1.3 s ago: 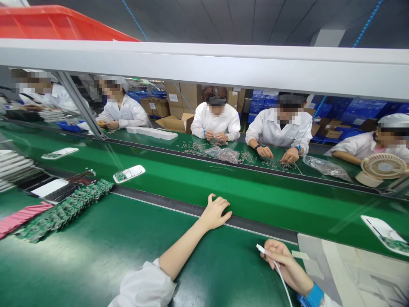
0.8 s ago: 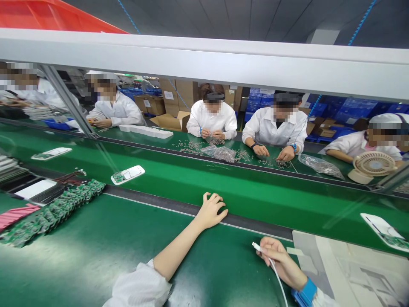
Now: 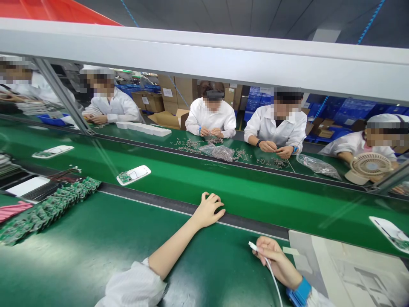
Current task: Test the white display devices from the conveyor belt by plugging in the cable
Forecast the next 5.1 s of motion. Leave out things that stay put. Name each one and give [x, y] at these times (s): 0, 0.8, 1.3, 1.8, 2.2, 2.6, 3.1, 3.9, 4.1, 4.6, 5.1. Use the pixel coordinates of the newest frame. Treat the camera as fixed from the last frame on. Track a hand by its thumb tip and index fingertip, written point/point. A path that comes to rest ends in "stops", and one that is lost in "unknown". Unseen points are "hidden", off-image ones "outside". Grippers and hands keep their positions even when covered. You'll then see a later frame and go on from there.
white display device: [134, 175] [134, 175] [153, 181] [155, 180] [159, 175] [238, 242] [245, 233] [243, 232] [242, 230] [242, 226] [242, 226]
white cable with plug: [271, 269] [266, 264] [268, 264] [267, 263] [269, 269] [265, 264] [272, 279] [271, 277] [270, 277] [272, 281] [272, 281]
left hand: [224, 209]/[225, 207] [180, 189]/[182, 183] [151, 188]/[144, 184] [157, 181]/[157, 178] [172, 175]/[172, 171] [231, 224]/[238, 219] stops
right hand: [257, 248]/[257, 248] [257, 247]/[256, 249] [258, 246]/[256, 247] [258, 247]/[258, 247] [259, 245]/[256, 243] [258, 231]/[257, 232] [254, 238]/[253, 242] stops

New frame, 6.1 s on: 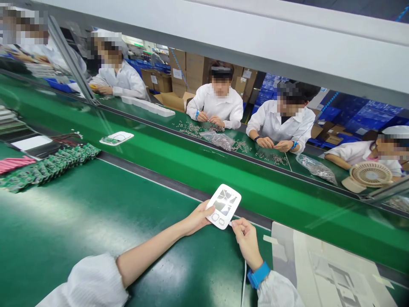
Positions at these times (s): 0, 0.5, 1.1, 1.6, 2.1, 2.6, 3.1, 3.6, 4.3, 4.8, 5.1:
white display device: [224, 206] [224, 206] [215, 211] [173, 164] [208, 176] [288, 202] stops
white display device: [117, 138] [117, 138] [117, 138] [117, 138] [117, 138] [117, 138] [150, 147] [158, 147] [169, 148] [170, 144] [169, 143]
white cable with plug: [245, 260] [244, 260] [244, 262] [243, 262] [242, 260] [243, 262] [227, 223] stops
left hand: [218, 207]/[224, 201] [217, 208]/[222, 202] [220, 215]/[223, 202] [186, 171]/[187, 169] [231, 193]/[225, 179] [199, 172]/[198, 176] [153, 156]/[141, 152] [162, 159]/[151, 159] [172, 161]/[164, 161] stops

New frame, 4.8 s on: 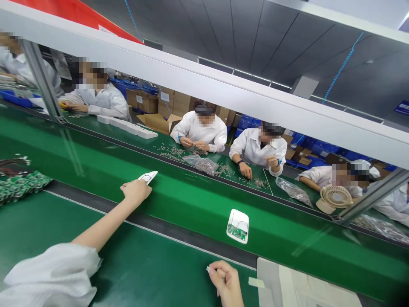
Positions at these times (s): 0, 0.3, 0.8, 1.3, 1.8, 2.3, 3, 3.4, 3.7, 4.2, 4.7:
white display device: [148, 178] [148, 179] [149, 195] [199, 295] [207, 251] [212, 238] stops
white cable with plug: [208, 269] [208, 270] [227, 297] outside [233, 292] [237, 302] stops
left hand: [148, 188]/[143, 187] [146, 190]/[141, 190] [166, 197]/[167, 203] [215, 249]/[219, 240] [210, 248]/[216, 242] stops
right hand: [211, 268]/[208, 273] [211, 268]/[208, 274] [223, 262]/[219, 262] [232, 253]/[231, 257] [227, 257]/[224, 258] [228, 256]/[226, 259] [225, 257]/[222, 261] stops

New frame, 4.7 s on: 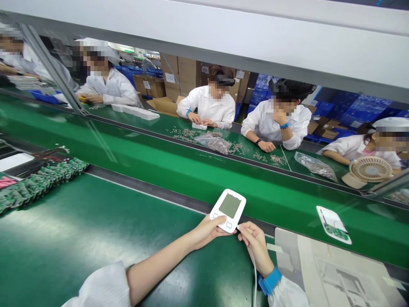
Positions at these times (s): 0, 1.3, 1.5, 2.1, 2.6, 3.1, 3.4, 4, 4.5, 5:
left hand: [227, 217]/[231, 211] [226, 216]/[232, 213] [226, 215]/[233, 214] [227, 220]/[232, 212] [228, 221]/[234, 215] [230, 224]/[237, 220] [230, 226]/[237, 220] [228, 220]/[234, 217] [230, 227]/[237, 226] [231, 226]/[238, 225]

